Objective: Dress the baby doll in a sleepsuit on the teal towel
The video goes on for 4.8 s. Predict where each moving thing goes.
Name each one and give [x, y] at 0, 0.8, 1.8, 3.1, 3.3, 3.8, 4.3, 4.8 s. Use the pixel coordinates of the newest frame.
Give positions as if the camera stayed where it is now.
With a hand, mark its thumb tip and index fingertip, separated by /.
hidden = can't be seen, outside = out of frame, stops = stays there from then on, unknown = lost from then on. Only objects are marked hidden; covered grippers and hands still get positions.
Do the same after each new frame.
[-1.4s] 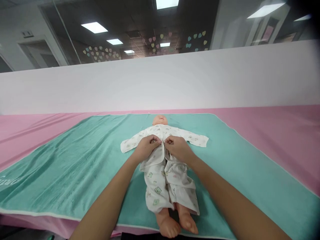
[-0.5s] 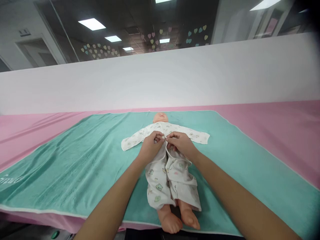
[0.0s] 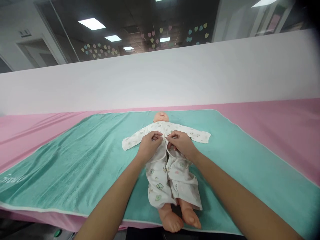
right hand: [169, 139]/[169, 141] [169, 140]/[169, 141] [168, 140]/[167, 141] [170, 142]/[165, 143] [171, 144]/[164, 143] [169, 145]/[164, 146] [165, 143]/[167, 147] [169, 140]/[168, 143]

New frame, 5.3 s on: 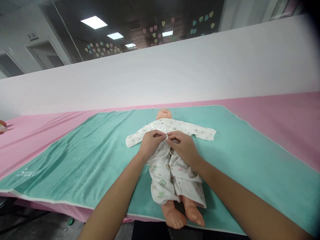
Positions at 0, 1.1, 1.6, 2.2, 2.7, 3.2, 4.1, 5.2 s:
baby doll in white patterned sleepsuit: [170, 154] [170, 154] [169, 150] [169, 150] [169, 151] [169, 151] [168, 163] [169, 162]
left hand: [166, 135]/[166, 136] [162, 134]/[166, 132] [131, 135]/[131, 136] [118, 135]/[118, 134] [123, 140]/[122, 134] [133, 141]/[131, 139] [162, 200]/[169, 193] [159, 217]/[162, 207]
right hand: [170, 140]/[168, 143] [171, 139]/[165, 138] [208, 132]/[211, 129] [216, 125]/[215, 125] [213, 125]/[212, 124] [196, 143]/[198, 132] [178, 214]/[183, 225] [170, 209]/[163, 202]

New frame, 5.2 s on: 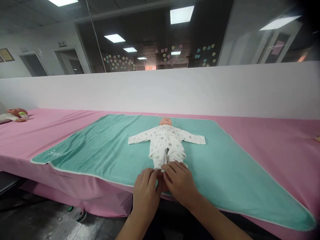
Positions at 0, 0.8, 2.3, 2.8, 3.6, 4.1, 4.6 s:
baby doll in white patterned sleepsuit: [167, 148] [168, 149] [171, 147] [172, 148] [168, 148] [169, 143] [175, 135]
left hand: [159, 177]/[161, 173] [153, 194]/[157, 195] [172, 194]/[178, 195] [177, 201]/[184, 195] [158, 137]/[156, 145] [164, 128]/[163, 131] [168, 124]/[169, 126]
right hand: [165, 172]/[161, 169] [181, 192]/[180, 192] [193, 192]/[193, 198] [192, 205]/[186, 207] [181, 138]/[179, 138] [179, 132]/[177, 132] [186, 127]/[183, 126]

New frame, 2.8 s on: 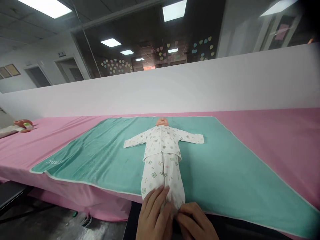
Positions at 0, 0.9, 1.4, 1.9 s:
baby doll in white patterned sleepsuit: [162, 152] [162, 151] [164, 145] [171, 136]
left hand: [166, 211]/[173, 205] [151, 140]/[149, 148] [157, 130]/[157, 132] [163, 125]/[165, 126]
right hand: [183, 216]/[176, 217] [176, 139]/[174, 139] [174, 132]/[172, 133] [182, 127]/[179, 126]

